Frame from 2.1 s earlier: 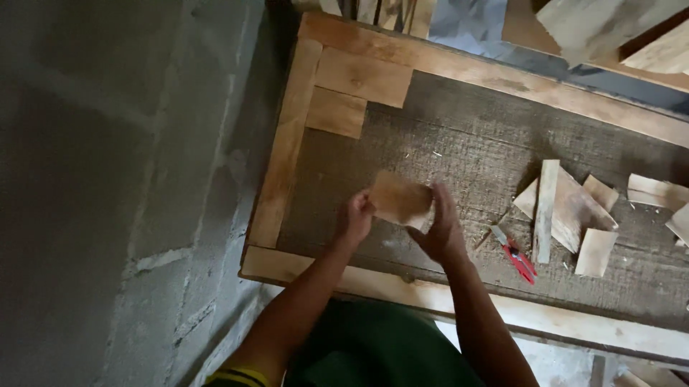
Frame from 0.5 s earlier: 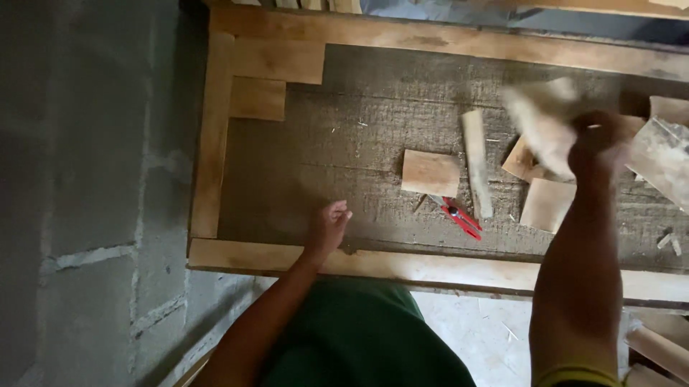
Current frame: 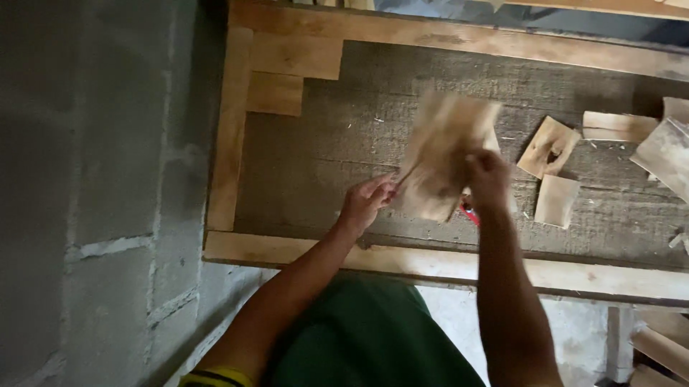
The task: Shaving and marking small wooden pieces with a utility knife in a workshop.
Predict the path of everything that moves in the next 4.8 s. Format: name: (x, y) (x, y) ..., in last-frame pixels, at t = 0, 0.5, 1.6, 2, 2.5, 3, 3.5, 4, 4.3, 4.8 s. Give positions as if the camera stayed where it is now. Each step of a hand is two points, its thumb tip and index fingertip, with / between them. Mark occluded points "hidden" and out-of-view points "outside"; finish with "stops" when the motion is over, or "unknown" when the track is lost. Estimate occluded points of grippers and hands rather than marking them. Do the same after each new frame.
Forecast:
small square wood veneer piece: (443, 170) (443, 170) (439, 173) (468, 166) (481, 173) stops
wide dark-stained veneer sheet: (447, 156) (389, 168) (368, 164) (369, 163) (349, 149) stops
rectangular tan veneer piece: (296, 56) (296, 56) (296, 56) (296, 56) (296, 56) (296, 60) (317, 61) (388, 129) (380, 164) (381, 167)
left hand: (385, 185)/(390, 176) (363, 200)/(361, 198) (346, 194)/(344, 184) (344, 194)/(342, 183) (319, 150)/(296, 118) (316, 143)/(293, 115) (316, 141)/(290, 112) (317, 144)/(297, 118) (360, 182)/(353, 177) (366, 180)/(355, 166)
right hand: (468, 161)/(467, 154) (420, 165)/(412, 161) (447, 190)/(448, 151) (486, 162)/(484, 157) (408, 116)/(409, 106) (339, 67)/(355, 53) (365, 57)/(365, 61) (396, 190)/(397, 192) (385, 212)/(387, 212) (391, 210)/(391, 210)

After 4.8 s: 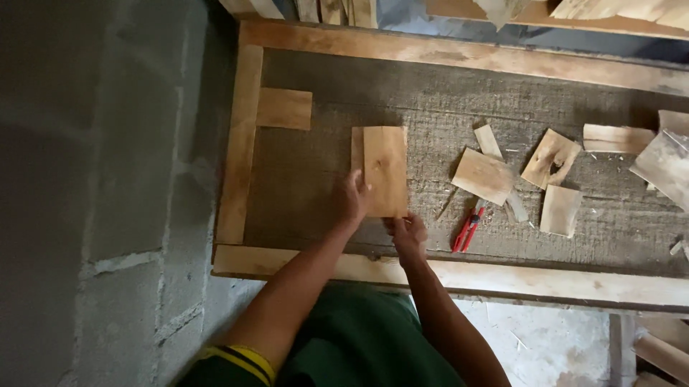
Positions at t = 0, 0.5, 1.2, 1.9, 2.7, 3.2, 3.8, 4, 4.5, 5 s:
red utility knife: (469, 227) (469, 227) (469, 227) (469, 227) (469, 227) (483, 221) (424, 181) (406, 161) (402, 154) (399, 155)
left hand: (370, 185)/(359, 171) (379, 174)/(373, 155) (388, 199)/(393, 154) (391, 199)/(394, 151) (387, 197)/(394, 157) (387, 197)/(395, 148) (386, 196)/(393, 147) (386, 193)/(389, 152) (385, 193)/(391, 151) (388, 188)/(389, 140)
right hand: (395, 214)/(394, 215) (397, 214)/(388, 218) (403, 224)/(402, 226) (400, 216)/(402, 212) (424, 220)/(435, 211) (471, 230)/(487, 228) (424, 196)/(421, 176) (406, 170)/(407, 147) (398, 165)/(407, 146) (401, 159)/(401, 140)

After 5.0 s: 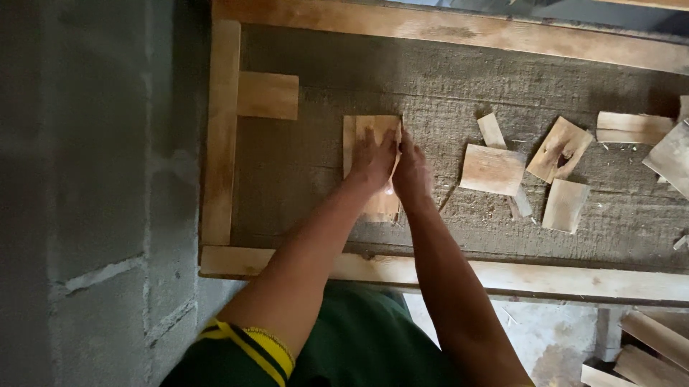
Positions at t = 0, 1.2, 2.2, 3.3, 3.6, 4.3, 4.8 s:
red utility knife: (403, 148) (404, 160) (405, 193) (406, 227) (407, 234) (418, 150) (408, 145)
left hand: (389, 180)/(390, 128) (385, 186)/(393, 133) (386, 192)/(395, 138) stops
right hand: (404, 151)/(404, 129) (408, 166)/(402, 147) (407, 206)/(406, 178) (407, 245)/(407, 220) (409, 253)/(408, 229) (416, 158)/(419, 137) (410, 160)/(410, 134)

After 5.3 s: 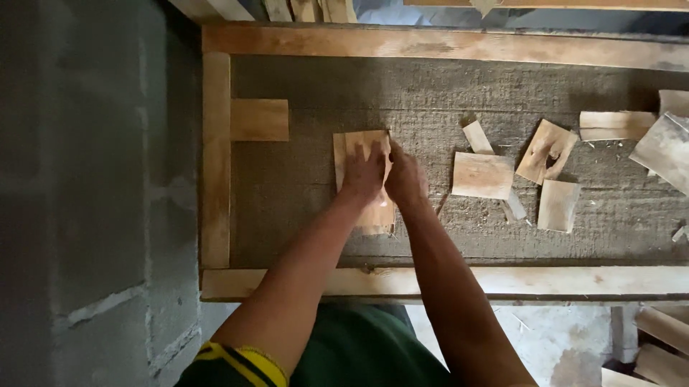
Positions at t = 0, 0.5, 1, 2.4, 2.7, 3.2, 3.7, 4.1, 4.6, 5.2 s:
wide dark-stained veneer sheet: (339, 163) (339, 163) (339, 163) (349, 200) (357, 206) (351, 211) (325, 209) stops
rectangular tan veneer piece: (368, 178) (368, 181) (369, 176) (367, 178) (358, 170) (353, 175) stops
red utility knife: (392, 155) (402, 211) (418, 196) (425, 199) (450, 175) (447, 184) (443, 195) stops
thin wood sliver: hidden (398, 179) (453, 184) stops
left hand: (379, 200)/(380, 149) (380, 206)/(380, 151) (380, 197)/(382, 149) (364, 141)/(362, 128) (320, 157)/(311, 147) (318, 167)/(308, 161) (312, 162)/(305, 158) (310, 167)/(306, 163) (309, 167)/(300, 160) (375, 186)/(376, 173)
right hand: (393, 164)/(391, 140) (413, 225)/(409, 192) (383, 215)/(396, 211) (390, 219)/(398, 211) (421, 186)/(425, 185) (432, 208)/(439, 188) (369, 196)/(377, 164) stops

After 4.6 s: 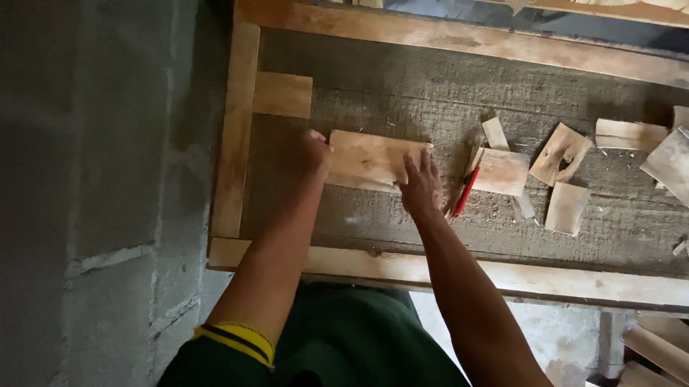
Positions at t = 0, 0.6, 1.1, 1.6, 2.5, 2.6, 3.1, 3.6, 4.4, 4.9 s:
red utility knife: (467, 189) (467, 189) (467, 189) (473, 174) (469, 184) (439, 178) (427, 171) (426, 169) (427, 180) (423, 204)
left hand: (331, 148)/(323, 141) (399, 171)/(402, 159) (394, 165)/(400, 160) (391, 169)/(405, 158) (401, 172)/(401, 163) (410, 165)/(406, 153) (402, 179)/(401, 169) (397, 178)/(403, 164) (402, 176)/(405, 163) (403, 174)/(403, 165)
right hand: (393, 185)/(406, 150) (396, 182)/(405, 152) (421, 197)/(428, 180) (458, 186)/(474, 184) (466, 192)/(471, 165) (445, 185)/(447, 160) (424, 194)/(432, 162) (425, 193)/(429, 161) (427, 199)/(424, 173) (426, 223)/(422, 199)

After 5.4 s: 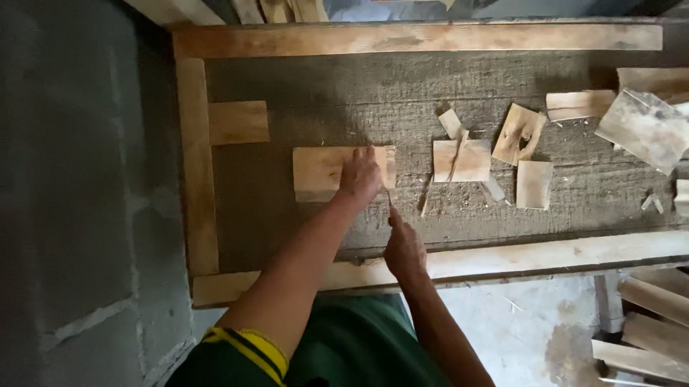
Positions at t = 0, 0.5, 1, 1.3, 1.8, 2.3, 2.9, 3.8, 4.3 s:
red utility knife: (393, 216) (400, 216) (390, 172) (389, 172) (389, 173) (389, 197) (405, 201) (388, 179) (393, 227)
left hand: (377, 179)/(371, 167) (366, 175)/(364, 172) (373, 171)/(381, 153) (371, 176)/(373, 166) (371, 171)/(370, 154) (369, 177)/(371, 172) (371, 169)/(369, 164) (364, 179)/(366, 169) (370, 196)/(366, 176)
right hand: (396, 232)/(390, 207) (406, 236)/(396, 213) (396, 188)/(395, 162) (392, 189)/(394, 161) (394, 189)/(388, 160) (393, 213)/(386, 188) (407, 217)/(401, 198) (393, 190)/(386, 166) (398, 250)/(392, 223)

